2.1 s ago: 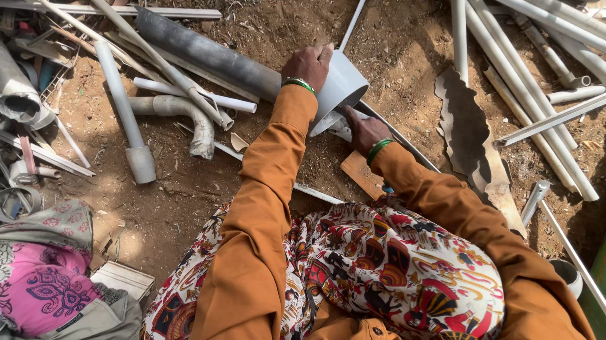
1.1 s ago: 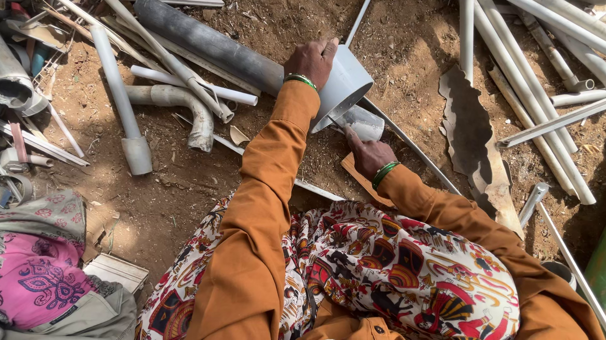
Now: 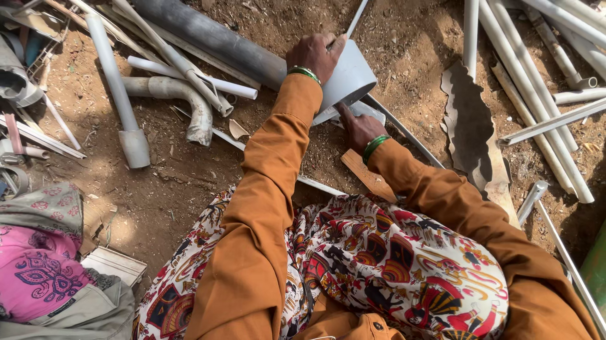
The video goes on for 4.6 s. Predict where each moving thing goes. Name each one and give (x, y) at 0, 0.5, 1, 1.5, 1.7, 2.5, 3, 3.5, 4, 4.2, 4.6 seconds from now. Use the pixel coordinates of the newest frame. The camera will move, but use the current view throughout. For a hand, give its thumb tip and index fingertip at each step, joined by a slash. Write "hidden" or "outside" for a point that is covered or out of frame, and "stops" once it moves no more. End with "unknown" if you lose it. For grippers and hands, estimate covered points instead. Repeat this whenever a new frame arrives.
wide light gray PVC pipe ring: (347, 77) (348, 76) (348, 78) (352, 77) (353, 77) (355, 80) (357, 80) (359, 79) (358, 76) (357, 76) (352, 77)
curved sickle with blue handle: (363, 138) (367, 135) (364, 136) (368, 137) (373, 154) (373, 152) (375, 160) (376, 160) (379, 145) (388, 138) (380, 136)
left hand: (344, 36)/(331, 48) (338, 35)/(332, 48) (345, 36)/(337, 45) (347, 36)/(337, 54) (348, 32)/(339, 48) (351, 37)/(343, 52) (353, 37)/(345, 51) (353, 35)/(347, 48) (352, 35)/(346, 50) (353, 36)/(346, 45) (353, 34)/(346, 44)
right hand: (350, 121)/(344, 106) (345, 107)/(345, 97) (344, 114)/(342, 96) (351, 116)/(349, 106) (360, 140)/(353, 124) (359, 136)/(351, 118) (363, 138)/(357, 123) (363, 139)/(355, 122) (366, 133)/(362, 123) (369, 115)/(365, 108) (361, 110)/(356, 97)

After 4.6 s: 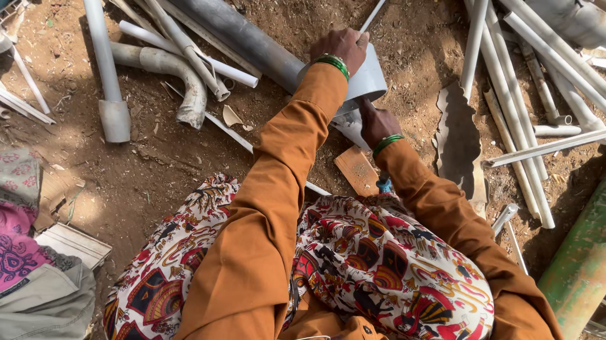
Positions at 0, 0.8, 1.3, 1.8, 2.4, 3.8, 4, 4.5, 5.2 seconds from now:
curved sickle with blue handle: (375, 139) (375, 138) (376, 136) (379, 137) (389, 149) (372, 151) (368, 136) (368, 139) (368, 150)
left hand: (366, 32)/(356, 41) (367, 29)/(359, 38) (366, 29)/(358, 41) (367, 30)/(358, 42) (368, 29)/(358, 42) (359, 28)/(348, 47) (360, 32)/(346, 53) stops
right hand: (360, 110)/(356, 96) (361, 106)/(359, 96) (362, 106)/(357, 91) (366, 109)/(362, 96) (372, 124)/(368, 107) (358, 131)/(350, 114) (350, 109)/(344, 94) (350, 111)/(345, 99) (356, 132)/(353, 120)

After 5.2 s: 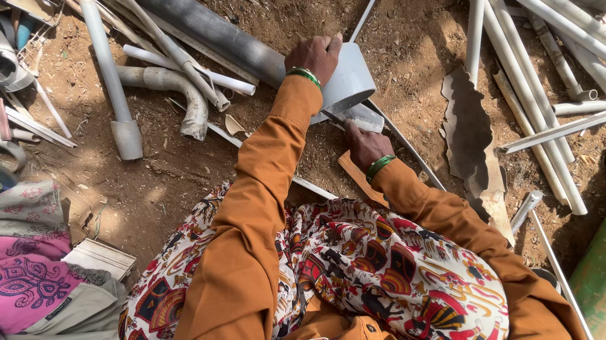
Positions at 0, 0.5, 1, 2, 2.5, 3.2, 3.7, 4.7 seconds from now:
curved sickle with blue handle: (365, 150) (363, 148) (356, 157) (362, 143) (359, 131) (354, 134) (353, 132) (357, 166)
right hand: (351, 133)/(348, 121) (360, 133)/(347, 115) (351, 146)/(343, 122) (345, 128)/(348, 124) (351, 119)/(346, 108) (341, 120)/(337, 110) (336, 117)/(337, 108) (338, 152)/(328, 135)

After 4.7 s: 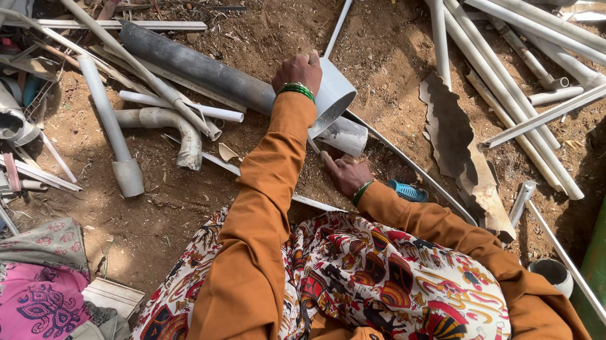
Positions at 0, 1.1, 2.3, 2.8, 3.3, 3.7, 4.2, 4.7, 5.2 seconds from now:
wide light gray PVC pipe ring: (325, 95) (323, 94) (316, 98) (319, 101) (313, 101) (320, 120) (338, 124) (323, 118) (319, 116)
curved sickle with blue handle: (352, 177) (390, 107) (412, 121) (495, 164) (485, 163) (435, 136) (390, 139) (395, 126) (373, 145)
left hand: (314, 52)/(308, 66) (304, 46)/(302, 63) (294, 66)/(297, 91) (348, 108)/(331, 112) (320, 127)/(328, 119) (300, 155)/(301, 147) (334, 156)/(322, 139) (320, 138)/(329, 122) (332, 156)/(330, 91)
right hand: (332, 165)/(321, 150) (407, 134)/(407, 136) (435, 153)/(434, 143) (495, 196)/(503, 186) (487, 198)/(495, 189) (451, 170)/(450, 160) (410, 167)/(412, 156) (411, 155)/(411, 151) (390, 169)/(391, 162)

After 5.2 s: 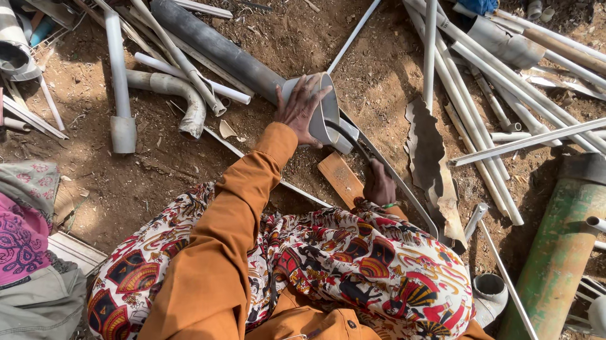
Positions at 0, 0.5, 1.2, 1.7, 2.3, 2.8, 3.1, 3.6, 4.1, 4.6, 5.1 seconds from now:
wide light gray PVC pipe ring: (314, 109) (314, 112) (311, 119) (313, 120) (315, 121) (319, 118) (321, 119) (319, 121) (320, 121) (320, 122) (316, 130)
curved sickle with blue handle: (358, 144) (366, 140) (348, 133) (364, 161) (365, 172) (369, 173) (370, 161) (368, 172) (373, 158) (393, 161) (451, 148)
left hand: (320, 149)/(329, 87) (315, 153)/(326, 89) (329, 113)/(325, 97) (326, 114)/(325, 99) (329, 113)/(328, 99) (332, 113)/(332, 97) (331, 115)/(333, 100) (334, 114)/(332, 99) (331, 120)/(333, 104) (334, 123)/(336, 103) (312, 125)/(294, 88)
right hand: (370, 169)/(371, 162) (373, 166)/(373, 163) (347, 145)/(354, 139) (316, 147)/(315, 138) (318, 150)/(311, 142) (313, 151)/(307, 143) (313, 143)/(312, 128) (313, 149)/(307, 140) (326, 142)/(322, 131) (347, 136)/(339, 125) (426, 146)/(440, 132)

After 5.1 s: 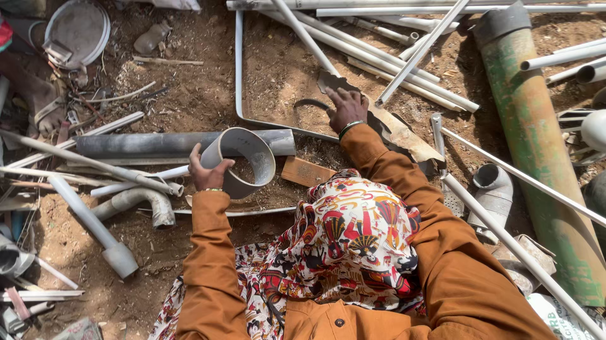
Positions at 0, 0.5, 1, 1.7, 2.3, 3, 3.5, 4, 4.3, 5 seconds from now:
wide light gray PVC pipe ring: (239, 162) (263, 150) (426, 177) outside outside hidden hidden hidden hidden hidden
curved sickle with blue handle: (317, 104) (324, 161) (324, 161) (324, 161) (324, 161) (324, 161) (311, 168) (379, 169) (445, 199) (439, 198)
left hand: (230, 162)/(198, 146) (259, 178)/(226, 160) (399, 204)/(382, 159) (310, 172)/(302, 141) (259, 221)/(250, 197) (214, 264)/(203, 245) (222, 265)/(213, 248) (230, 254)/(221, 237) (216, 232)/(206, 212) (164, 268)/(151, 254)
right hand: (326, 111)/(328, 93) (378, 158)/(380, 145) (461, 138)/(473, 120) outside (472, 256)/(491, 248) (376, 178)/(381, 169) (331, 170)/(333, 162) (380, 184)/(383, 177) (433, 211)/(435, 208) (444, 92)/(446, 104)

